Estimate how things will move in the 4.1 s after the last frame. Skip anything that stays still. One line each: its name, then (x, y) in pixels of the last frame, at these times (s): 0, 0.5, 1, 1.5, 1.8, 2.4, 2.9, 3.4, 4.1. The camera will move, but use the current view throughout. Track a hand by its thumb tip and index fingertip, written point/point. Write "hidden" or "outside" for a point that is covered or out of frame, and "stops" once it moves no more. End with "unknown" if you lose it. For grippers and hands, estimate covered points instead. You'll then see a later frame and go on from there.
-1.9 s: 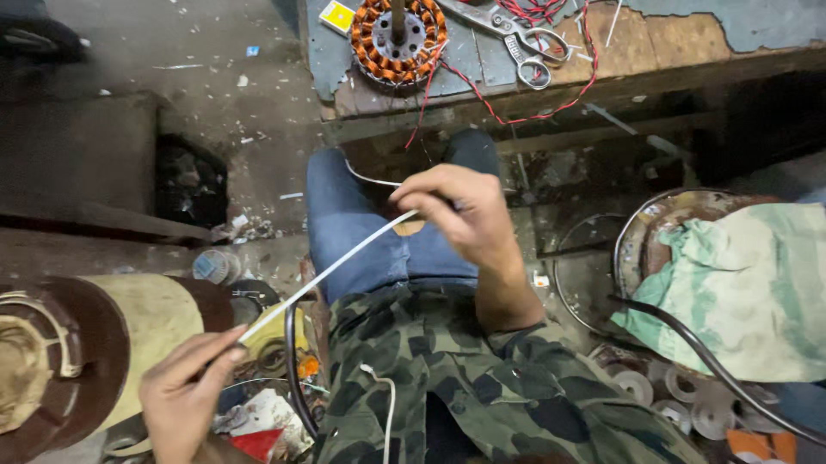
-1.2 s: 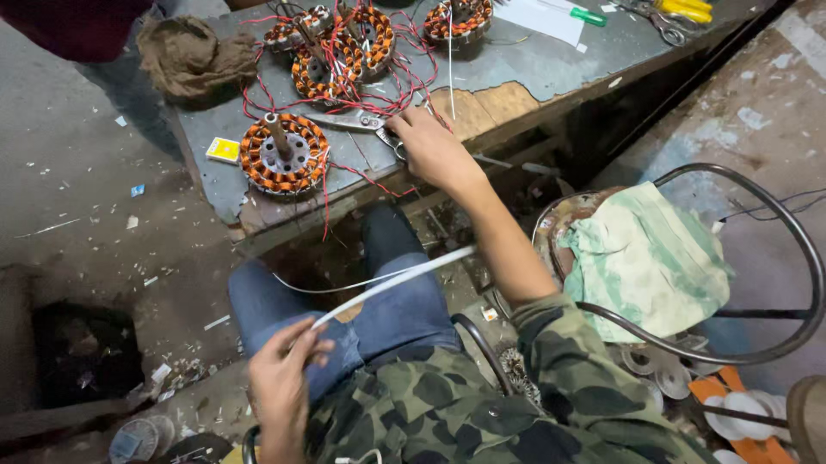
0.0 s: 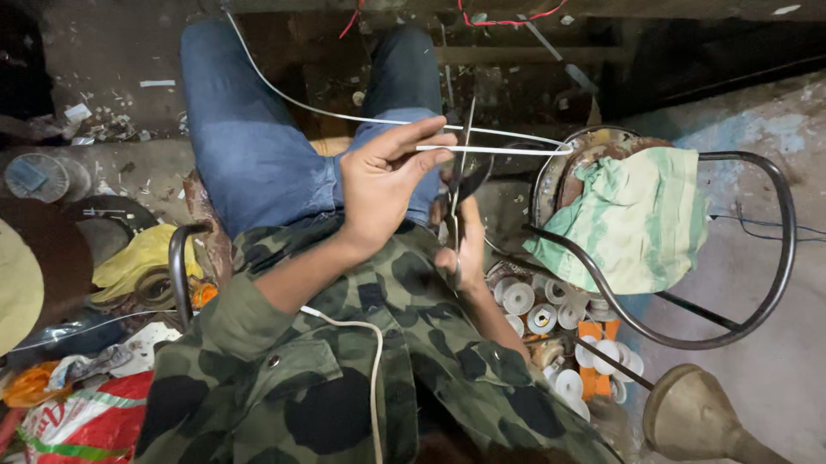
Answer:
long white insulation sleeve: (484, 130) (472, 122) (461, 132) (427, 139) (409, 140) (411, 134) (390, 128) (409, 130) (432, 127)
large metal scissors: (457, 193) (455, 172) (438, 203) (561, 160) (591, 195) (564, 177) (444, 209) (457, 180) (594, 236)
short white sleeve piece: hidden hidden hidden (417, 166) (441, 150) (448, 153) (423, 120) (442, 140) (435, 163)
left hand: (438, 154)/(437, 121) (441, 149)/(441, 112) (433, 173)/(429, 163) (434, 180)/(444, 174) (442, 162)/(453, 144) (451, 171)/(457, 153) (435, 132)/(441, 118) (451, 154)/(456, 143) (434, 166)/(442, 164)
right hand: (444, 266)/(446, 180) (422, 242)/(444, 167) (411, 270)/(424, 201) (495, 180)/(548, 133) (514, 177)/(585, 164) (475, 173)/(538, 150) (410, 278)/(440, 202) (418, 232)/(444, 166) (510, 217)/(576, 188)

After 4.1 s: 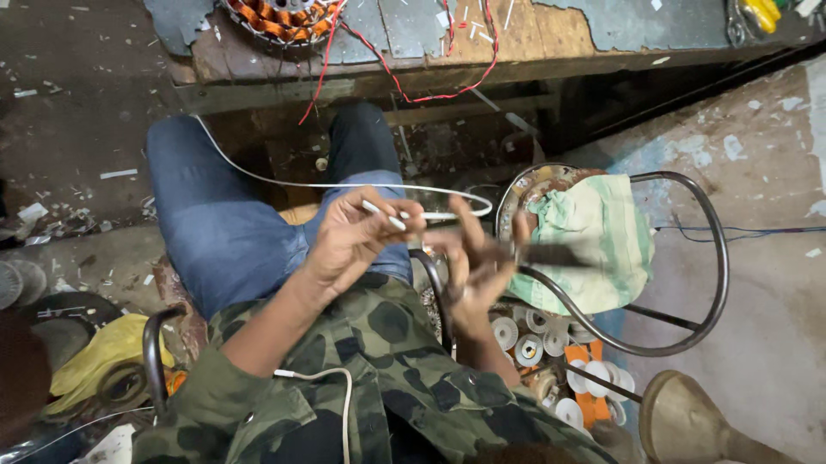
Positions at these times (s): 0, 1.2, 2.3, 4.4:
long white insulation sleeve: (374, 186) (349, 183) (339, 183) hidden
large metal scissors: (523, 255) (493, 204) (409, 222) outside
short white sleeve piece: (382, 214) (396, 196) (390, 191) hidden
short white sleeve piece: (395, 222) (404, 192) (394, 188) hidden
left hand: (381, 217)/(388, 215) (404, 208)/(406, 194) (397, 199)/(402, 184) unknown
right hand: (453, 250)/(501, 218) (424, 209)/(471, 187) (377, 267)/(401, 212) outside

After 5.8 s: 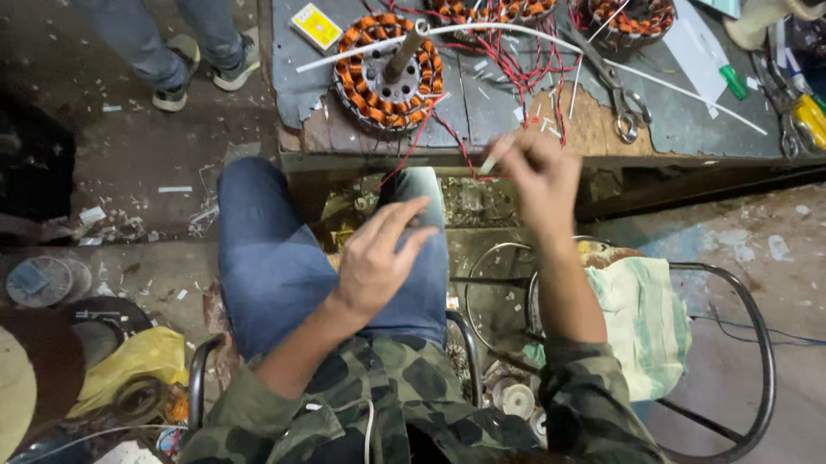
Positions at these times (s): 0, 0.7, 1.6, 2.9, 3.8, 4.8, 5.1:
short white sleeve piece: (488, 164) hidden (486, 205) (465, 44) (465, 18) (448, 3) (449, 18)
red stator lead wire: (413, 144) (437, 160) (424, 157) hidden hidden (494, 40) (493, 36)
left hand: (430, 234)/(418, 198) (436, 225)/(446, 205) (464, 203)/(470, 188) (447, 38)/(448, 9) (431, 25)/(435, 3) (431, 26)/outside (432, 21)/outside
right hand: (492, 152)/(491, 151) (519, 160)/(524, 145) (492, 210)/(511, 207) (481, 60)/(494, 38) (483, 31)/(490, 6) (467, 42)/outside (476, 32)/(477, 10)

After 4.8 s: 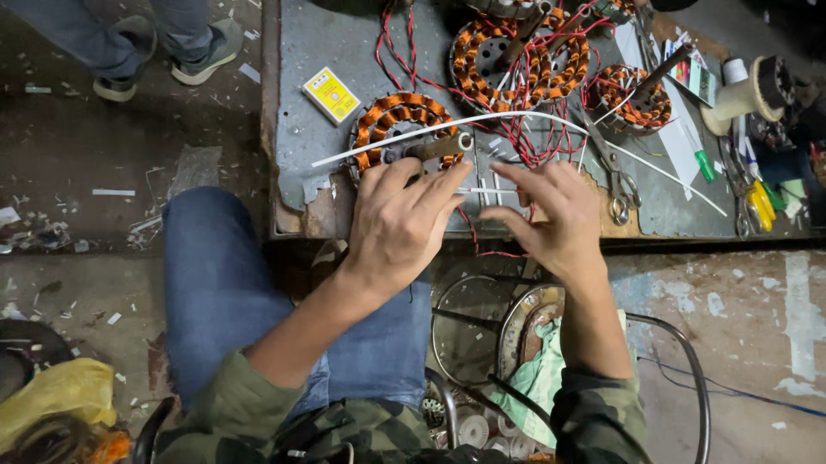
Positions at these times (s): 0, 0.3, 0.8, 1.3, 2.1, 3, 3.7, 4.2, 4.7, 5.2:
short white sleeve piece: (480, 191) (477, 194) (481, 191) (477, 191) (479, 189) (480, 186) (471, 195) (480, 200) (442, 200) (436, 199)
red stator lead wire: (508, 192) (508, 190) (506, 187) hidden hidden (508, 181) (526, 199) (538, 210) (471, 226) (462, 215)
left hand: (458, 202)/(466, 161) (460, 200)/(468, 170) (462, 200)/(469, 170) (465, 198)/(470, 170) (465, 195)/(470, 169) (460, 194)/(469, 166) (457, 201)/(465, 171) (456, 213)/(460, 173) (440, 215)/(437, 176) (435, 220)/(432, 181)
right hand: (488, 209)/(502, 175) (497, 200)/(502, 184) (492, 203)/(506, 172) (494, 191)/(496, 191) (486, 199)/(501, 178) (488, 197)/(499, 166) (484, 207)/(491, 174) (574, 218)/(587, 202) (479, 217)/(489, 213) (456, 211)/(461, 198)

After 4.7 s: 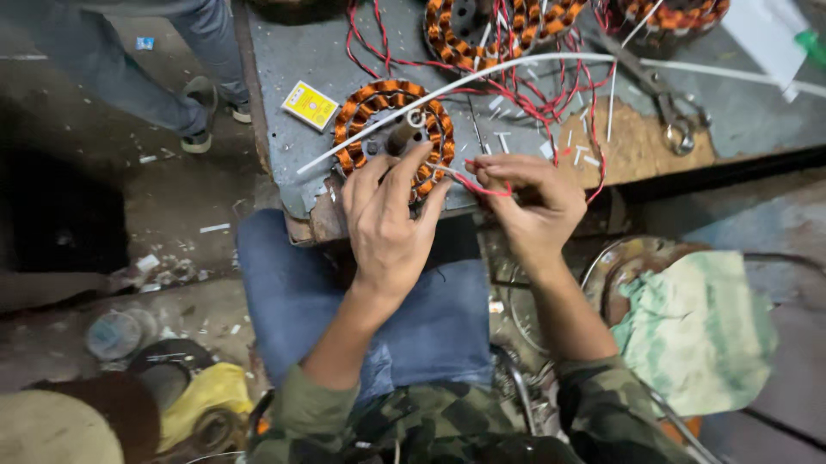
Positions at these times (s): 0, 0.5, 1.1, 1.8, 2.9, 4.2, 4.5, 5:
short white sleeve piece: (440, 169) (438, 169) (448, 172) (447, 171) (460, 162) hidden hidden (378, 120)
red stator lead wire: (478, 188) (470, 179) (474, 177) (476, 169) (479, 161) (362, 136) (316, 122) (263, 106)
left hand: (445, 184)/(423, 146) (441, 190)/(420, 153) (405, 181)/(408, 161) (416, 169)/(425, 149) (435, 162)/(446, 141) (339, 142)/(340, 125) (291, 119)/(284, 103) (221, 96)/(246, 94)
right hand: (484, 177)/(493, 171) (462, 176)/(464, 162) (469, 177)/(462, 157) (466, 170)/(466, 155) (471, 169)/(475, 151) (424, 137)/(421, 101) (403, 136)/(394, 104) (392, 139)/(392, 120)

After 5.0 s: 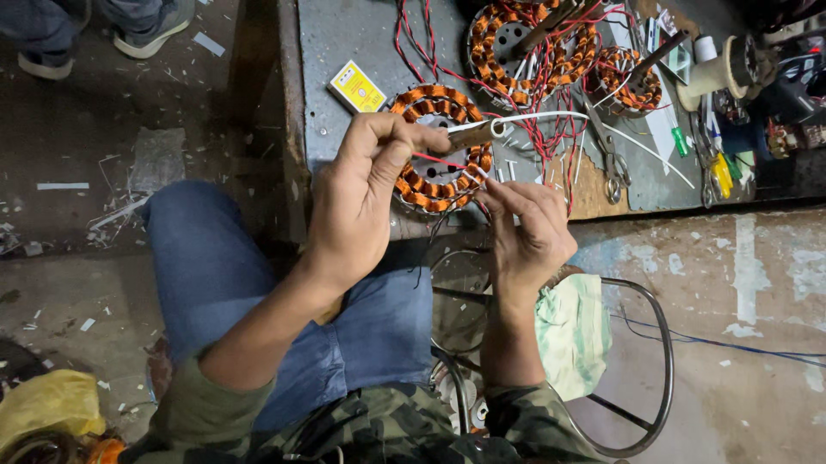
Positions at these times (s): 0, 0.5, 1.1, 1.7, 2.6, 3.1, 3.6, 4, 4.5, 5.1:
short white sleeve piece: (478, 174) (480, 169) (483, 156) (487, 169) (493, 187) (490, 201) (498, 207) (529, 220) stops
short white sleeve piece: (511, 170) (511, 170) (511, 170) (511, 170) (511, 170) (511, 170) (511, 170) (511, 170) (531, 188) (475, 294)
red stator lead wire: (436, 160) (444, 172) (409, 149) (434, 159) (475, 175) (487, 215) (490, 231) (492, 244) stops
left hand: (402, 142)/(414, 141) (422, 139)/(424, 143) (404, 125)/(411, 126) (483, 172)/(486, 150) (465, 197)/(502, 168) (509, 231)/(520, 203) (616, 195)/(663, 188) (476, 279)/(491, 270) (463, 297)/(452, 286) (483, 316)/(479, 311)
right hand: (481, 191)/(498, 181) (493, 171)/(499, 164) (489, 171)/(503, 170) (500, 176)/(511, 166) (486, 190)/(508, 172) (481, 198)/(497, 167) (481, 202)/(505, 182) (585, 218)/(587, 209) (576, 227)/(585, 229) (506, 340)/(509, 321)

